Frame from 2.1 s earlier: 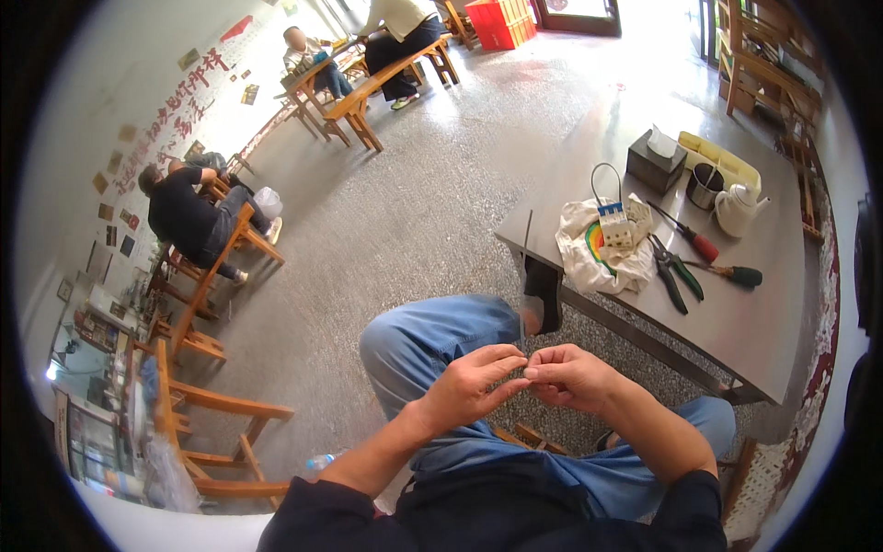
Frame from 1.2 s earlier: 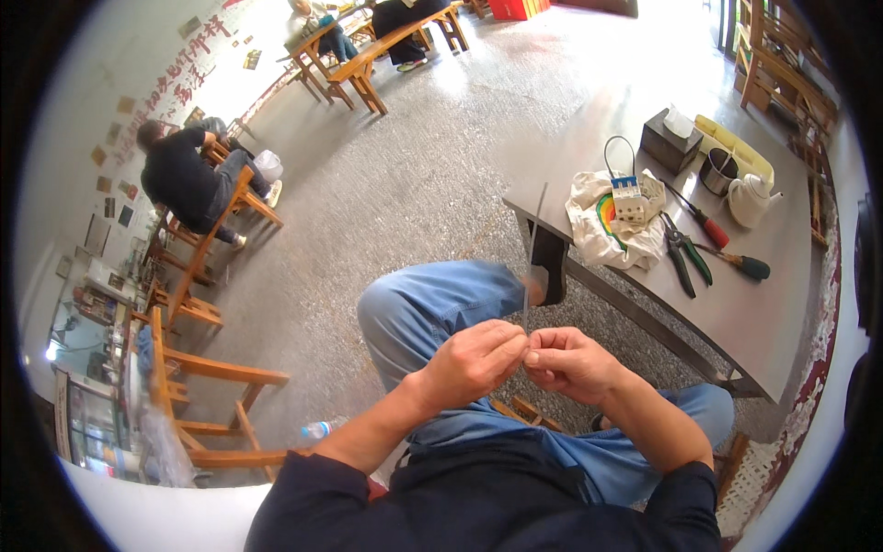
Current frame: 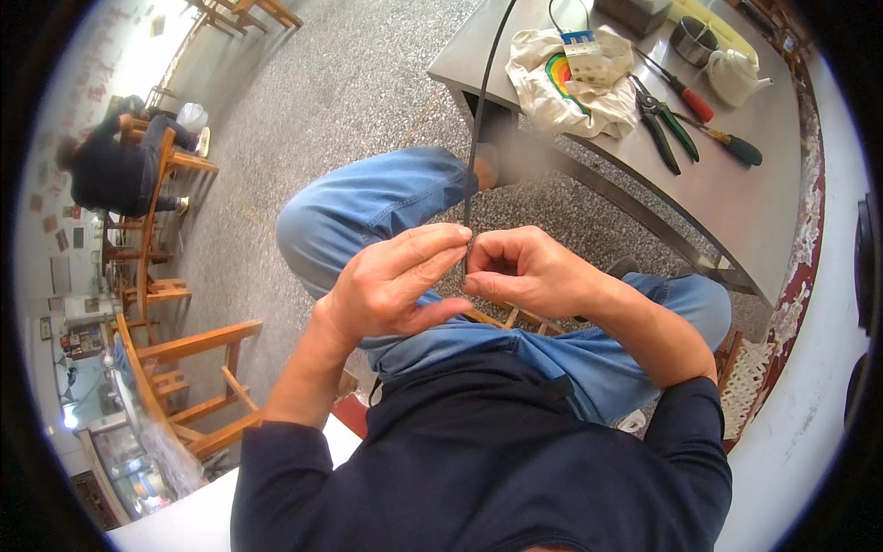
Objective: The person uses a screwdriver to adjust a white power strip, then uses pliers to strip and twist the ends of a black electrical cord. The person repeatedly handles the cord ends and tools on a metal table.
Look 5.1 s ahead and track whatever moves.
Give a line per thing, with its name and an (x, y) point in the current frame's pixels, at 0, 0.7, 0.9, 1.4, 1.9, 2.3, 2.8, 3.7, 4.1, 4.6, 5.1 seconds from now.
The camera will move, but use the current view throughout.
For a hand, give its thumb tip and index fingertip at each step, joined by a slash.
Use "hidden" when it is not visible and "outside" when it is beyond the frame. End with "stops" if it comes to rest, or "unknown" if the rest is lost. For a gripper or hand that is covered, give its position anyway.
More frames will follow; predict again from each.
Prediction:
short black wire: (476, 138) (424, 205) (423, 208) (502, 272) (515, 282) (514, 283) (510, 236) (506, 276) (500, 237) (497, 258) (476, 223)
left hand: (463, 292)/(460, 246) (447, 309)/(447, 296) (453, 311)/(453, 302) (494, 288)/(495, 275) (514, 277)/(516, 278) (503, 244)/(503, 256) (492, 217)/(497, 228) (509, 238)/(513, 240) (498, 224)/(506, 219) (498, 213)/(506, 216) (450, 192)/(458, 194)
right hand: (466, 287)/(478, 286) (477, 307)/(493, 308) (477, 305)/(492, 311) (509, 271)/(520, 302) (514, 272)/(528, 298) (507, 251)/(520, 262) (523, 239)/(531, 239) (522, 229)/(527, 242) (504, 248)/(512, 241) (518, 239)/(523, 234) (528, 243)/(536, 238)

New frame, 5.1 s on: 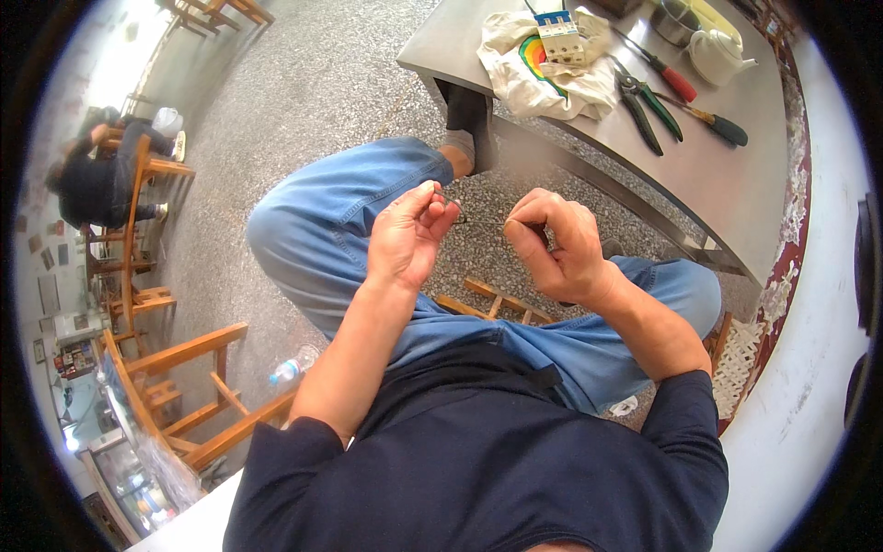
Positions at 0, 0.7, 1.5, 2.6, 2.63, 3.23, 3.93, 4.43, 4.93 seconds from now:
short black wire: (453, 214) (481, 221) (481, 252) (478, 237) (481, 231) (500, 229) (479, 264) (481, 279) (574, 211)
left hand: (425, 183)/(433, 185) (473, 219)/(481, 203) (484, 234)/(488, 235) (473, 209)/(483, 210) (477, 213)/(485, 211) (489, 243)/(499, 229) (489, 236)/(500, 230) (507, 246)/(519, 243) (503, 247)/(515, 227)
right hand: (507, 234)/(516, 228) (497, 241)/(507, 236) (512, 205)/(511, 208) (523, 231)/(512, 227) (528, 231)/(513, 227) (517, 190)/(500, 196) (509, 213)/(493, 214) (525, 233)/(517, 230) (598, 166)/(586, 164)

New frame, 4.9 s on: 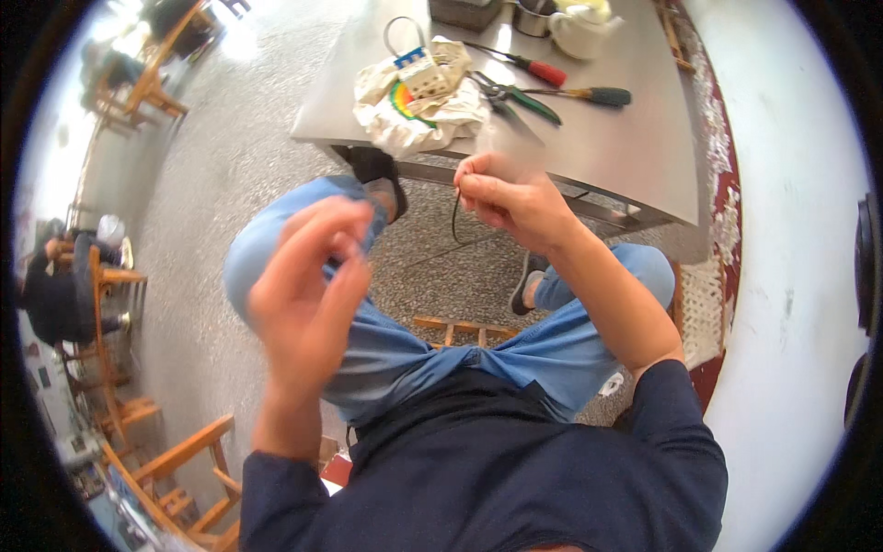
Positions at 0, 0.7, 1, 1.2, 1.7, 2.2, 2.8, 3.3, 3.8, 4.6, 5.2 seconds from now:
short black wire: (455, 228) (453, 173) (462, 175) (470, 176) (468, 177) (448, 172) (450, 141) (450, 134) (407, 166) stops
green-handled wire stripping pliers: (504, 97) (504, 97) (504, 97) (504, 97) (504, 97) (504, 97) (498, 99) (515, 99) (484, 120) (473, 137) (470, 139)
right hand: (463, 181)/(454, 183) (475, 135)/(466, 137) (482, 132)/(473, 132) (493, 127)/(483, 131) (493, 132)/(482, 140) (486, 125)/(475, 127) (512, 137)/(532, 101) (555, 122)/(522, 131) (502, 198)/(466, 150) (496, 208)/(458, 153) (488, 198)/(467, 177)

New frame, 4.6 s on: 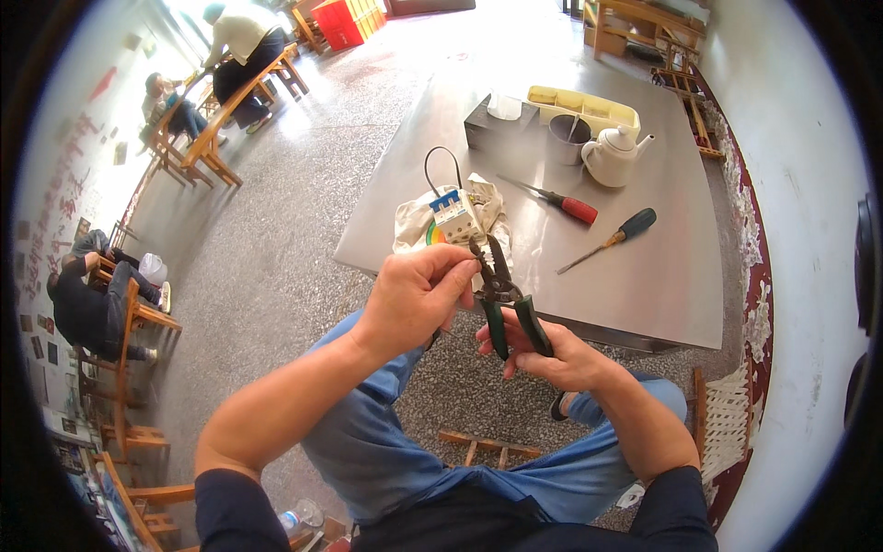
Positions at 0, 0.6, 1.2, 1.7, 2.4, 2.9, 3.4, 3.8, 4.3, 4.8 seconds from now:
short black wire: (439, 328) (438, 331) (433, 263) (413, 302) (413, 287) (421, 303) (418, 306) (414, 308) (412, 316) (402, 321)
green-handled wire stripping pliers: (502, 294) (499, 297) (494, 295) (485, 309) (480, 306) (480, 319) (477, 325) (474, 325) (473, 324) (471, 335)
left hand: (470, 268)/(476, 269) (471, 274)/(475, 287) (429, 264)/(443, 244) (441, 259)/(444, 252) (435, 239)/(456, 249) (444, 252)/(462, 266) (443, 259)/(460, 272) (447, 269)/(460, 276) (447, 278)/(455, 281) (448, 297)/(455, 291)
right hand: (518, 363)/(487, 309) (510, 356)/(493, 333) (508, 360)/(483, 335) (501, 378)/(473, 348) (493, 381)/(466, 345) (498, 389)/(459, 366) (503, 392)/(457, 375) (500, 394)/(458, 381) stops

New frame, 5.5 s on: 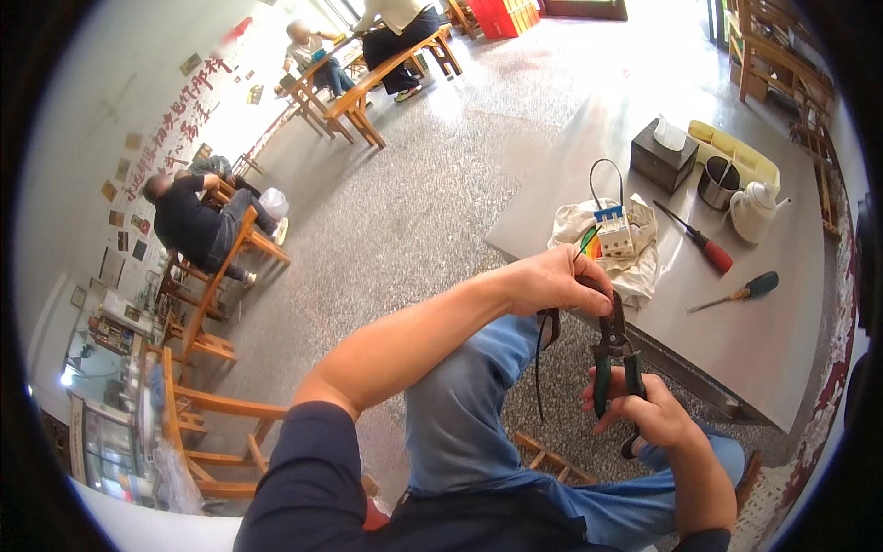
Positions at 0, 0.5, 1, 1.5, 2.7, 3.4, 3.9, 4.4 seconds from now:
short black wire: (542, 324) (542, 326) (551, 318) (548, 318) (526, 316) (581, 312) (577, 319) (575, 324)
green-handled wire stripping pliers: (614, 345) (617, 343) (610, 341) (609, 342) (616, 335) (632, 322) (618, 332) (616, 336)
left hand: (605, 313)/(612, 306) (608, 311)/(609, 308) (602, 300)/(605, 300) (598, 303)/(602, 300) (598, 282)/(591, 293) (613, 286)/(608, 299) (607, 281)/(604, 287) (604, 283)/(601, 294)
right hand: (617, 407)/(591, 378) (621, 407)/(594, 378) (618, 405)/(591, 382) (617, 404)/(588, 379) (622, 376)/(614, 363) (630, 361)/(628, 351) (623, 383)/(609, 371) (623, 392)/(602, 377)

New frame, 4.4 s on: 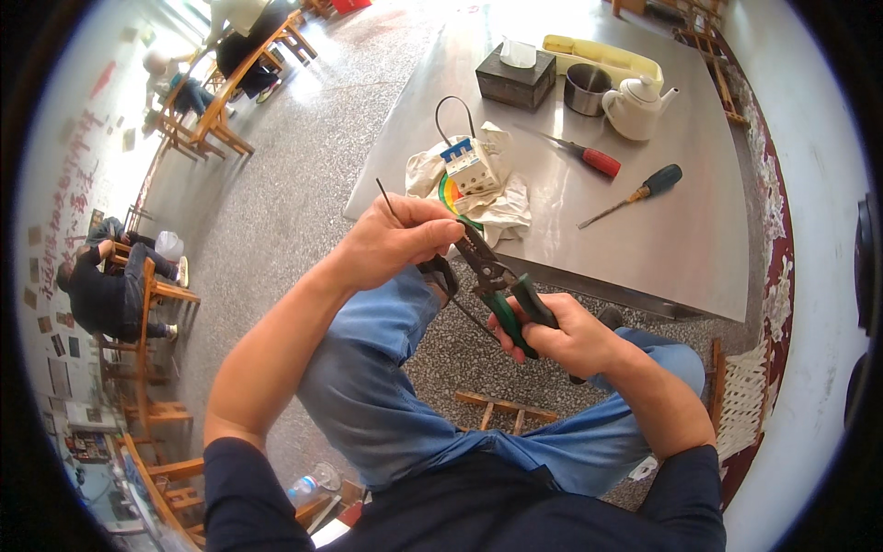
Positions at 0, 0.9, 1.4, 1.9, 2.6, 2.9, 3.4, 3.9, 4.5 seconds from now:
short black wire: (439, 280) (422, 292) (450, 298) (484, 302) (480, 307) (493, 305) (473, 352) (472, 399) (477, 382)
green-handled wire stripping pliers: (494, 279) (555, 200) stops
left hand: (457, 227)/(460, 239) (449, 243)/(464, 243) (452, 277)/(464, 262) (469, 312)/(476, 298) (475, 328)/(485, 306) (474, 338)/(485, 306) (468, 353)/(478, 347) (464, 371)/(481, 369) (474, 384)/(485, 380)
right hand: (523, 336)/(494, 325) (557, 227)/(584, 204) (537, 234)/(542, 216) (506, 288)/(496, 291) (508, 294)/(496, 297) (509, 295)/(498, 297) (484, 330)/(478, 331) (472, 349)/(463, 350) (482, 366)/(475, 365)

